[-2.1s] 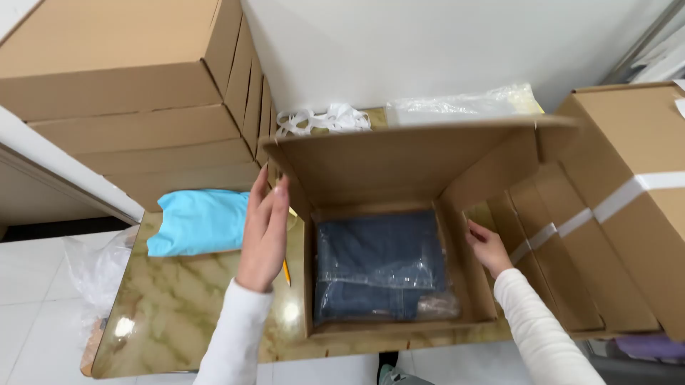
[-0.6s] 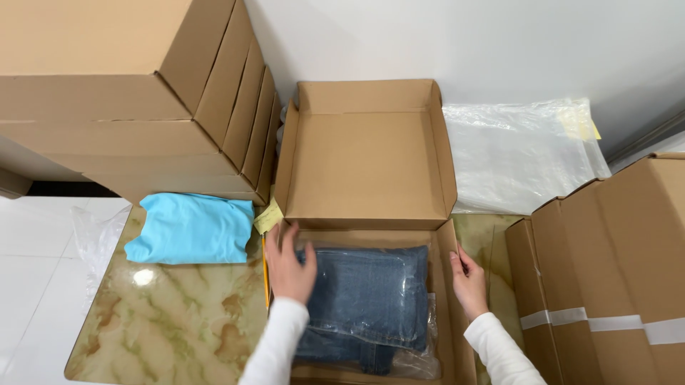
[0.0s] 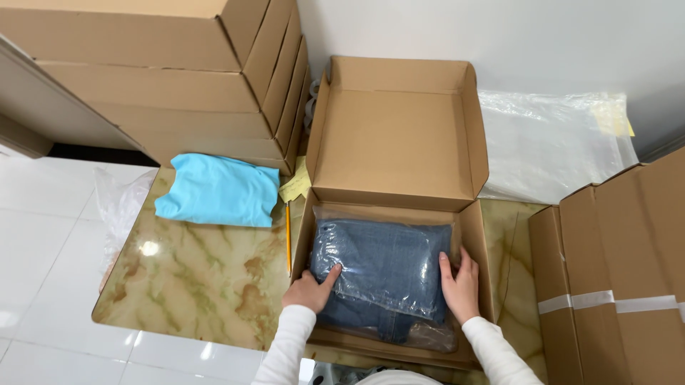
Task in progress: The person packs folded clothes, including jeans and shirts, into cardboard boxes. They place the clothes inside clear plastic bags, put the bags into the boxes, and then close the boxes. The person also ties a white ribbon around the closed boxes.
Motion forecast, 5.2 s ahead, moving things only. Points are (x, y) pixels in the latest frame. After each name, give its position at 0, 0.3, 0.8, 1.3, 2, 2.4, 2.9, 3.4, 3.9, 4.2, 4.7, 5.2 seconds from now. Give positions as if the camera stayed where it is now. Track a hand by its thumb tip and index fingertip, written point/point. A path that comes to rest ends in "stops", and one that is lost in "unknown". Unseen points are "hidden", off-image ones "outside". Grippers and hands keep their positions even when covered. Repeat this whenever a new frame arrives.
folded blue jeans: (380, 275) (382, 277) (372, 254) (194, 241) (130, 272) (134, 319) (142, 333) (208, 318) (177, 331) (169, 318) stops
clear plastic zip bag: (383, 278) (385, 280) (373, 258) (197, 247) (130, 272) (104, 306) (115, 323) (194, 323) (137, 361) (146, 336) (140, 345) (135, 334)
left hand: (338, 268)/(308, 280) (332, 263)/(308, 273) (278, 278)/(286, 285) (149, 306)/(188, 338) (41, 322)/(67, 300) (29, 378)/(41, 329) outside/(68, 349) outside/(74, 374) outside/(89, 374) (112, 356)/(138, 336) (102, 355)/(83, 326) outside/(194, 383)
right hand: (443, 255)/(462, 245) (435, 248)/(431, 258) (438, 241)/(431, 233) (243, 212)/(246, 192) (182, 252)/(180, 232) (218, 270)/(217, 263) (157, 316)/(185, 320) (201, 303)/(231, 294) (184, 305)/(188, 280) outside/(126, 371) outside outside

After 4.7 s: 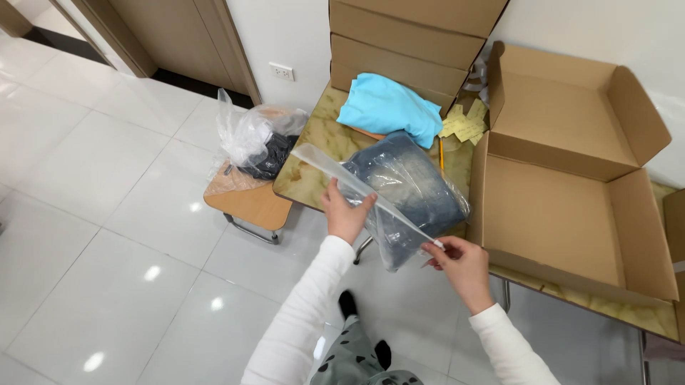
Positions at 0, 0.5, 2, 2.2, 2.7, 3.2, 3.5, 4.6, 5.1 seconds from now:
clear plastic zip bag: (390, 201) (382, 193) (373, 199) (367, 203) (353, 208) (373, 203) (371, 204) (372, 220) (371, 222)
left hand: (374, 197)/(342, 177) (445, 234)/(456, 230) (350, 214)/(353, 208) (340, 224)/(339, 217) (288, 216)/(286, 214) (321, 244)/(327, 250) (329, 239)/(327, 248) (378, 204)/(372, 222) (387, 206)/(378, 220)
right hand: (427, 246)/(430, 245) (454, 237)/(454, 237) (429, 277)/(427, 275) (387, 294)/(396, 285) (339, 245)/(342, 244) (309, 260)/(321, 244) (319, 254)/(330, 246) (442, 171)/(449, 167) (438, 174)/(441, 189)

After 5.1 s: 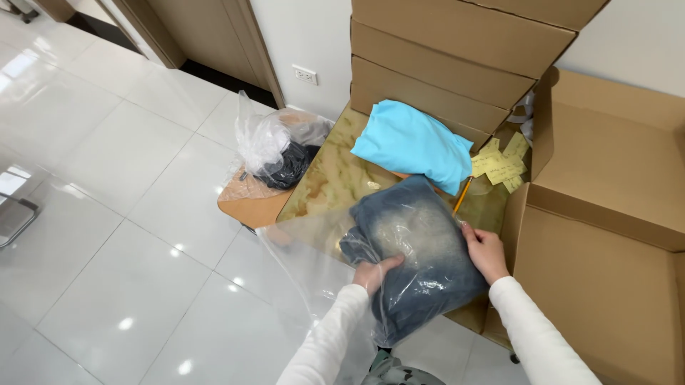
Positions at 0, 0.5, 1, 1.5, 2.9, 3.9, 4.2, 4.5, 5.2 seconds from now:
folded blue jeans: (415, 252) (382, 254) (330, 263) (321, 267) (346, 221) (351, 212) stops
clear plastic zip bag: (380, 262) (396, 250) (415, 239) (402, 228) hidden (550, 286) (546, 288) (538, 293) (487, 249)
left hand: (398, 257)/(388, 265) (349, 256)/(358, 255) (298, 254)/(311, 247) (294, 262)/(304, 253) (338, 227)/(334, 220) (434, 281)/(432, 304) (457, 280)/(443, 276) (441, 279)/(439, 286) (400, 188)/(406, 183)
right hand: (462, 224)/(464, 239) (494, 187)/(498, 194) (517, 195)/(540, 191) (444, 244)/(433, 256) unknown

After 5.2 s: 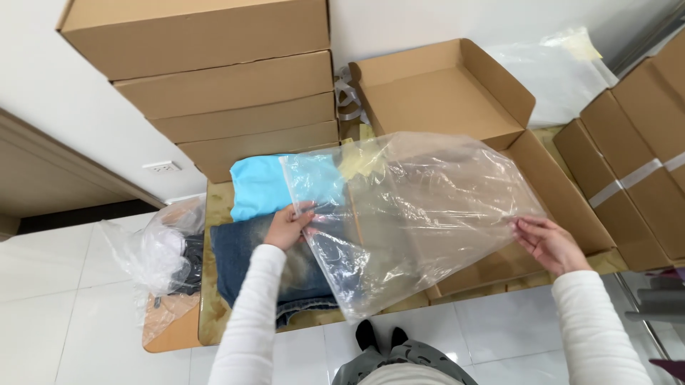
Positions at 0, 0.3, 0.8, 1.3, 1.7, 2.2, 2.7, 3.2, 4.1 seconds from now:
clear plastic zip bag: (407, 216) (391, 206) (401, 214) (408, 208) (430, 202) (422, 210) (471, 209) (482, 184) (504, 168)
left hand: (311, 215)/(314, 206) (361, 238)/(330, 199) (371, 277)/(384, 237) (383, 260)/(382, 223) (417, 233)/(407, 210) (451, 124)/(443, 127) (480, 113)/(457, 130) (442, 78)/(444, 88) (442, 62)/(450, 71)
right hand: (524, 220)/(520, 214) (489, 230)/(483, 221) (519, 235)/(507, 237) (522, 225)/(512, 222) (548, 192)/(536, 186) (515, 229)/(507, 217) (599, 155)/(590, 144) (589, 155)/(588, 145) (623, 134)/(613, 141)

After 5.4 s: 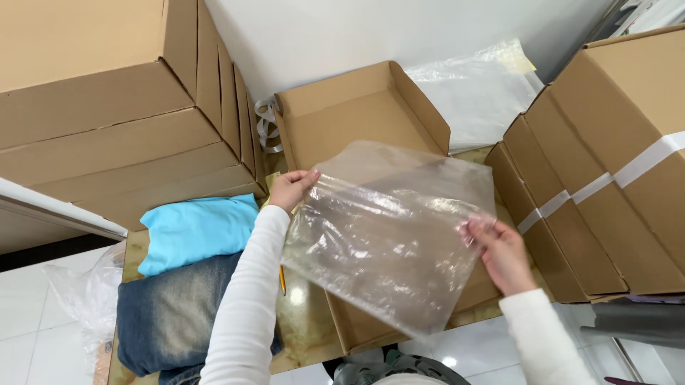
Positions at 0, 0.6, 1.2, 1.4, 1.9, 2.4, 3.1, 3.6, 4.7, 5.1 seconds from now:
clear plastic zip bag: (391, 235) (430, 197) (381, 231) (378, 229) (369, 236) (373, 233) (380, 242) (376, 249) (362, 245) (372, 242)
left hand: (317, 175)/(318, 178) (324, 191)/(332, 178) (284, 203)/(275, 189) (287, 218)/(273, 214) (294, 241)/(308, 249) (324, 266)/(311, 252) (345, 274)/(342, 272) (352, 264)/(346, 262) (313, 241)/(310, 245) (324, 284)/(319, 286)
right hand: (473, 229)/(467, 221) (545, 182)/(555, 171) (446, 183)/(442, 184) (439, 185)/(439, 188) (428, 217)/(434, 190) (375, 262)/(367, 237) (357, 272)/(356, 266) (364, 263)/(363, 257) (443, 244)/(440, 238) (467, 208)/(469, 204)

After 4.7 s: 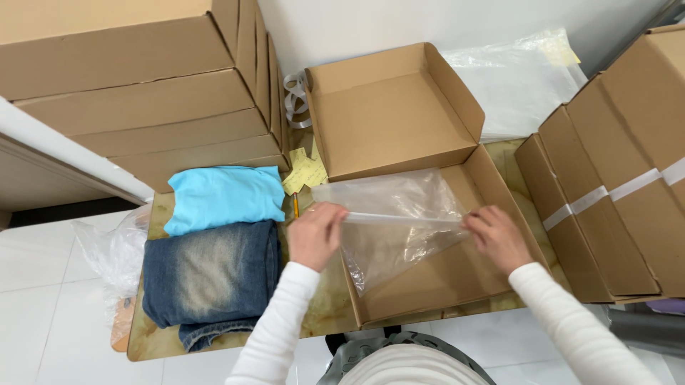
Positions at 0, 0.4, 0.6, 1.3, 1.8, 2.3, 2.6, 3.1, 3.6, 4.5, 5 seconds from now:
clear plastic zip bag: (391, 222) (399, 221) (404, 228) (417, 216) (467, 170) (484, 188) (525, 165) (592, 27) outside (543, 62) (543, 62)
left hand: (346, 213)/(342, 217) (352, 258)/(347, 260) (374, 300)/(363, 300) (392, 267)/(381, 246) (370, 198)/(363, 191) (349, 145)/(345, 151) (331, 124)/(313, 127) (352, 112)/(336, 101) (486, 52)/(490, 60) (487, 63)/(476, 42) (321, 121)/(314, 115)
right hand: (470, 228)/(467, 222) (497, 193)/(499, 190) (498, 215)/(491, 209) (466, 207)/(470, 203) (546, 175)/(547, 159) (547, 195)/(547, 175) (584, 159)/(581, 136) outside outside outside (479, 71)/(488, 54)

